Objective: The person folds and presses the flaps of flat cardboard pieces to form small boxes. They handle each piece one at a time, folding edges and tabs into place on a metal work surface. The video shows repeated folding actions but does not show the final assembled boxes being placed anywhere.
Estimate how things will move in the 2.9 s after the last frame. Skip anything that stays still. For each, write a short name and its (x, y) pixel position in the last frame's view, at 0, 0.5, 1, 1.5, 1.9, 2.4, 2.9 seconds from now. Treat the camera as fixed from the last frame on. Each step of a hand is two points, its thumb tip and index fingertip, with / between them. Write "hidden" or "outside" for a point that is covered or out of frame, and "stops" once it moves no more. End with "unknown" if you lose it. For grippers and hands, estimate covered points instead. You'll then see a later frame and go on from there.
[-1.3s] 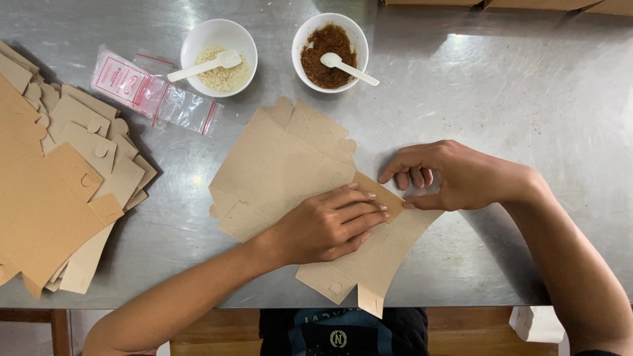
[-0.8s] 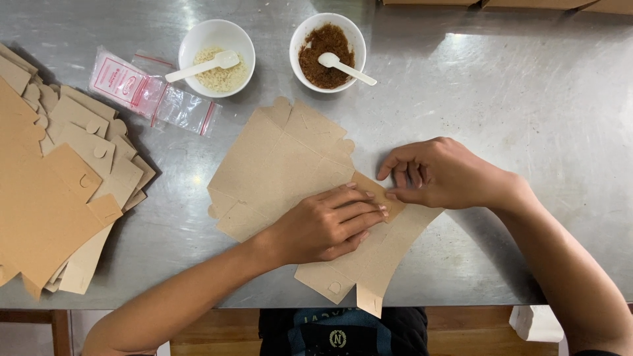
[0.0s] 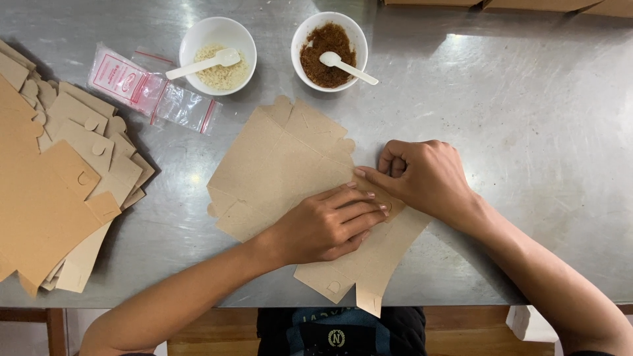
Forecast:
left hand: (369, 233)/(384, 217) (368, 233)/(384, 217) (350, 284)/(378, 222) (311, 309)/(368, 217) (329, 296)/(370, 228) (341, 245)/(350, 166) (330, 254)/(341, 155)
right hand: (366, 172)/(390, 174) (384, 189)/(390, 178) (404, 205)/(395, 187) (397, 205)/(383, 187) (389, 194)/(381, 180) (345, 251)/(347, 230) (349, 245)/(343, 222)

